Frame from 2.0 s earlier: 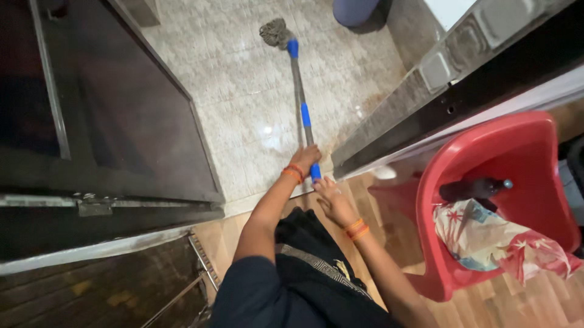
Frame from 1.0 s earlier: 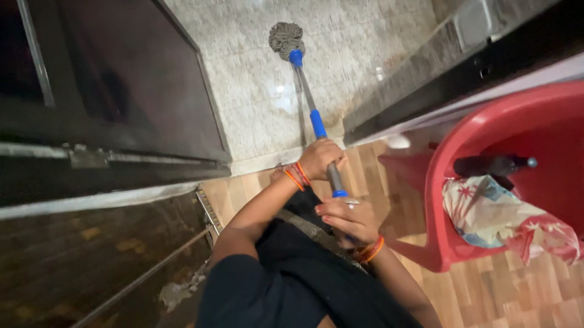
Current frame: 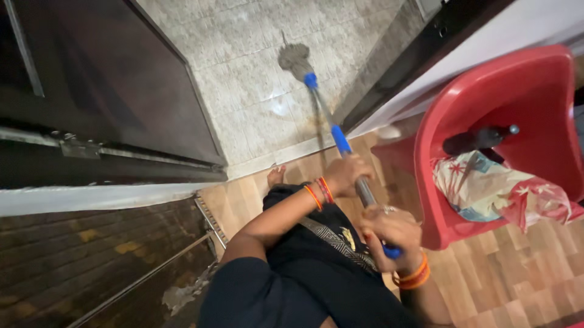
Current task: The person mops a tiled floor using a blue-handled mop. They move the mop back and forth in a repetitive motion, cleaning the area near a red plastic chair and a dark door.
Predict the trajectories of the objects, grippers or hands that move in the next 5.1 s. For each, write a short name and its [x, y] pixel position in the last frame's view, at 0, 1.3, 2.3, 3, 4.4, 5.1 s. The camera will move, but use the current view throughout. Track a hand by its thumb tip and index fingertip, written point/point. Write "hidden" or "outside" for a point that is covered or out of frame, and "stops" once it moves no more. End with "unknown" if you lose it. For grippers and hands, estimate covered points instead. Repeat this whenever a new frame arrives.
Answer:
blue-handled string mop: [339, 138] [331, 101] [307, 69] [321, 99] [309, 44] [343, 143]
left hand: [367, 184]/[368, 179] [339, 137]/[344, 134] [333, 105]/[322, 109] [332, 148]/[327, 142] [315, 83]/[313, 90] [369, 188]/[354, 193]
right hand: [366, 227]/[364, 224] [323, 180]/[325, 179] [302, 136]/[303, 134] [313, 187]/[311, 167] [309, 140]/[319, 107] [354, 253]/[337, 243]

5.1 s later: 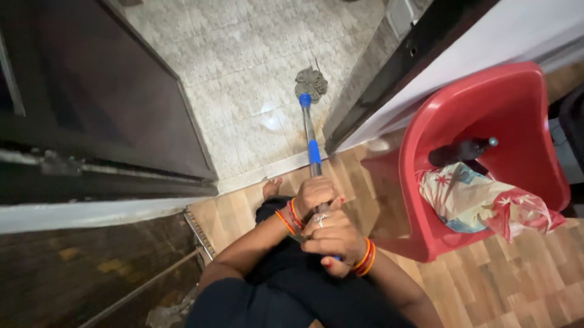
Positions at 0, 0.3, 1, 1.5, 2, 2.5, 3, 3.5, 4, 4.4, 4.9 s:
blue-handled string mop: [314, 150] [300, 109] [299, 83] [314, 153] [305, 116] [298, 82] [297, 167] [295, 131] [277, 46] [283, 100] [291, 158]
left hand: [342, 194]/[328, 199] [326, 155]/[312, 160] [305, 121]/[304, 121] [340, 200]/[329, 201] [331, 153]/[322, 155] [304, 126]/[310, 121] [325, 207]/[316, 205] [325, 157]/[314, 163] [299, 74]/[294, 78] [305, 130]/[301, 131] [327, 186]/[310, 193]
right hand: [321, 257]/[307, 247] [301, 194]/[293, 195] [292, 169]/[301, 138] [315, 260]/[306, 257] [297, 211]/[301, 195] [280, 157]/[279, 152] [294, 296]/[312, 284] [311, 242]/[324, 239] [288, 114]/[289, 99] [290, 184]/[292, 178] [310, 291]/[325, 273]

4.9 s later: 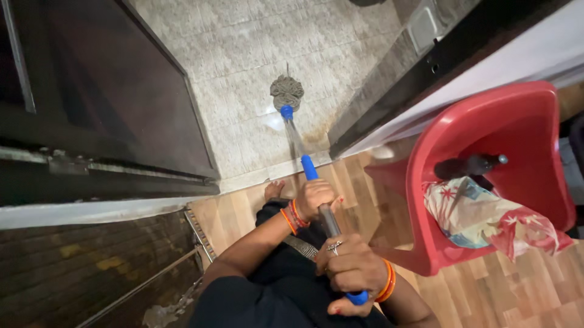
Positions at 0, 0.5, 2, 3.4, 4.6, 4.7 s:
blue-handled string mop: [309, 167] [284, 86] [298, 126] [314, 161] [336, 141] [339, 156]
left hand: [341, 196]/[323, 203] [313, 116]/[301, 124] [345, 172]/[326, 176] [353, 199]/[332, 208] [363, 185]/[349, 186] [366, 200]/[353, 202]
right hand: [329, 306]/[342, 288] [287, 170]/[304, 173] [337, 236]/[336, 231] [320, 277]/[325, 269] [328, 233]/[328, 218] [338, 255]/[334, 247]

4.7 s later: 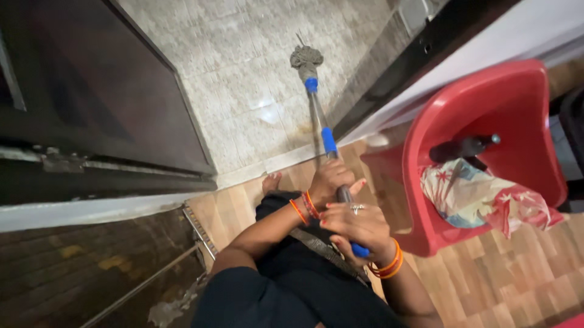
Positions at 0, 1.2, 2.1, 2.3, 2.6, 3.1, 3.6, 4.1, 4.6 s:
blue-handled string mop: [328, 139] [308, 73] [326, 130] [324, 96] [331, 65] [316, 120] [294, 168] [257, 69] [265, 83]
left hand: [359, 182]/[346, 185] [313, 109]/[314, 109] [351, 171]/[333, 176] [346, 138]/[331, 141] [337, 107]/[333, 105] [325, 159]/[322, 157] [325, 200]/[313, 207] [281, 105]/[277, 108] [282, 109]/[282, 111]
right hand: [331, 234]/[327, 226] [300, 162]/[305, 134] [309, 232]/[314, 229] [303, 178]/[307, 180] [307, 133]/[309, 131] [298, 205]/[306, 202] [315, 284]/[334, 280] [268, 145]/[277, 142] [285, 162]/[282, 134]

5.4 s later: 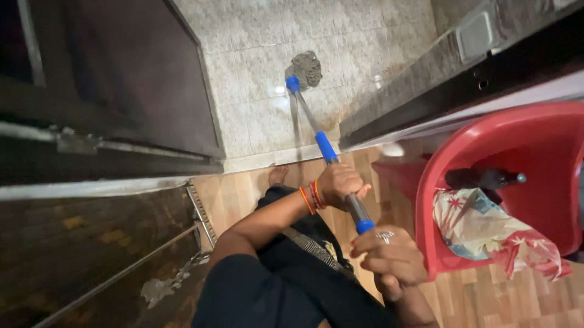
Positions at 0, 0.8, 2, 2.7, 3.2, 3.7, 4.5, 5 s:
blue-handled string mop: [325, 146] [308, 52] [350, 77] [355, 128] [379, 182] [355, 86] [367, 184] [354, 140]
left hand: [367, 188]/[348, 192] [321, 98]/[320, 97] [364, 126]/[356, 124] [360, 173]/[358, 171] [401, 230]/[377, 227] [369, 122]/[359, 123] [387, 219]/[374, 219] [375, 174]/[363, 179]
right hand: [390, 277]/[370, 266] [312, 130]/[316, 120] [346, 144]/[348, 155] [344, 213]/[350, 220] [374, 317]/[396, 316] [349, 154]/[354, 158] outside/[394, 321] [379, 256]/[381, 258]

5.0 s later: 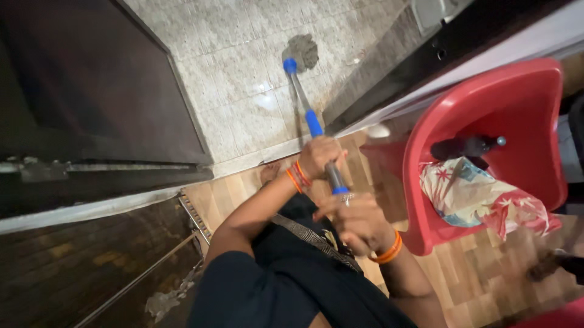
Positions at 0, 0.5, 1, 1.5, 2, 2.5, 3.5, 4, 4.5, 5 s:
blue-handled string mop: [313, 123] [294, 58] [320, 149] [306, 144] [272, 58] [307, 133] [280, 62] [304, 122] [319, 170] [286, 76]
left hand: [344, 154]/[332, 161] [304, 98]/[310, 94] [352, 182]/[341, 182] [344, 170]/[328, 178] [289, 97]/[291, 95] [336, 175]/[331, 167] [307, 92]/[298, 95] [321, 164]/[322, 157] [357, 196]/[343, 204] [306, 116]/[304, 114]
right hand: [342, 230]/[349, 233] [299, 140]/[299, 135] [343, 264]/[348, 261] [340, 261]/[347, 256] [283, 145]/[283, 137] [324, 244]/[331, 236] [287, 135]/[293, 133] [312, 220]/[316, 217] [361, 309]/[359, 299] [293, 155]/[296, 153]

